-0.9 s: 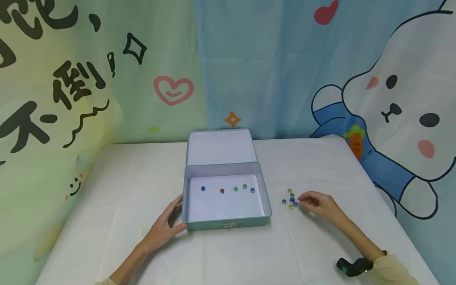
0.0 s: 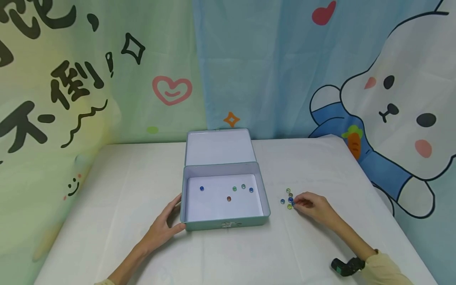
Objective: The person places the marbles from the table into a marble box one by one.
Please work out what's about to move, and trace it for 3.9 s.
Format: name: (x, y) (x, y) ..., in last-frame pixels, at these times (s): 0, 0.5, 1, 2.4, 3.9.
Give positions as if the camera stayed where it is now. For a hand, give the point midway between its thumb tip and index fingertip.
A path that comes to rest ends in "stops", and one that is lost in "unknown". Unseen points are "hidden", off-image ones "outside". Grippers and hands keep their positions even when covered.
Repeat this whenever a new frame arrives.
blue glass marble: (294, 203) (293, 203) (294, 202) (295, 201) (271, 176)
right hand: (298, 203) (298, 203) (299, 202) (300, 200) (277, 176)

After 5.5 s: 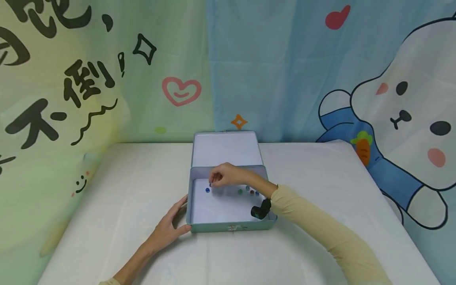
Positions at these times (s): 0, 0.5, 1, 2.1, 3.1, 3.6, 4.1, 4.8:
right hand: (218, 184) (222, 188) (222, 190) (222, 190) (265, 173) (301, 200) (304, 211) (300, 210)

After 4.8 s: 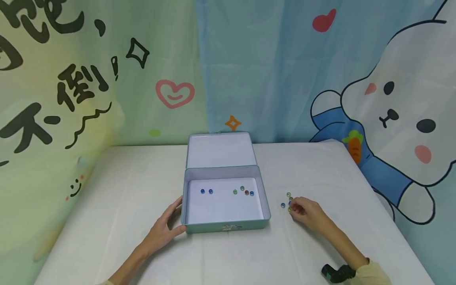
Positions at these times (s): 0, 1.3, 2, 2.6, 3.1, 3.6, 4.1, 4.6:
yellow-green marble: (290, 209) (288, 209) (289, 199) (266, 176) (231, 163) (204, 176) (192, 186) (191, 191)
right hand: (294, 209) (294, 210) (293, 197) (271, 174) (237, 161) (210, 174) (199, 184) (199, 189)

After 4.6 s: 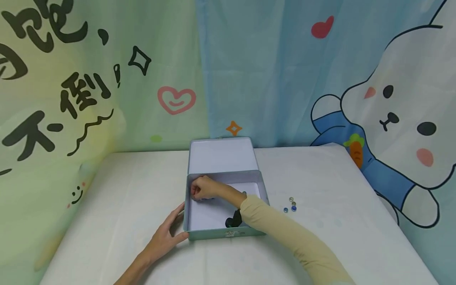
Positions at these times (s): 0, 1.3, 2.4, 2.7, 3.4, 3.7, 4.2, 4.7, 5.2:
dark blue marble: (294, 208) hidden (292, 209) (292, 209) (293, 209) (293, 209) (292, 209) (286, 202) (264, 189)
right hand: (201, 195) (243, 187) (297, 207) (297, 208) (297, 208) (298, 208) (297, 208) (291, 200) (269, 188)

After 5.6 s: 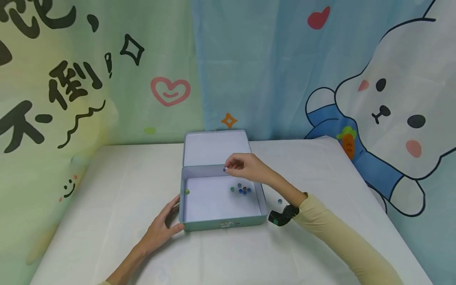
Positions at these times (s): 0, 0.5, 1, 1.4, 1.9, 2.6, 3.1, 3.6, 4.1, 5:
dark blue marble: (225, 169) (201, 182) (201, 186) (202, 187) (202, 186) (211, 193) stops
right hand: (232, 170) (211, 182) (209, 187) (210, 187) (210, 184) (243, 171) (291, 186) (292, 194) stops

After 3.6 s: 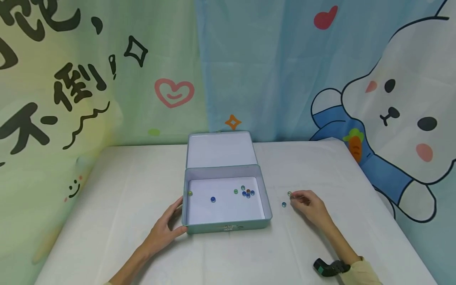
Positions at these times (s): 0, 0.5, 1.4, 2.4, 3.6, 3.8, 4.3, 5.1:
amber glass marble: (291, 197) (291, 197) (291, 197) (288, 191) (219, 169) (210, 176) (206, 191) (208, 191)
right hand: (296, 197) (295, 198) (296, 198) (291, 190) (226, 170) (216, 176) (212, 189) (213, 186)

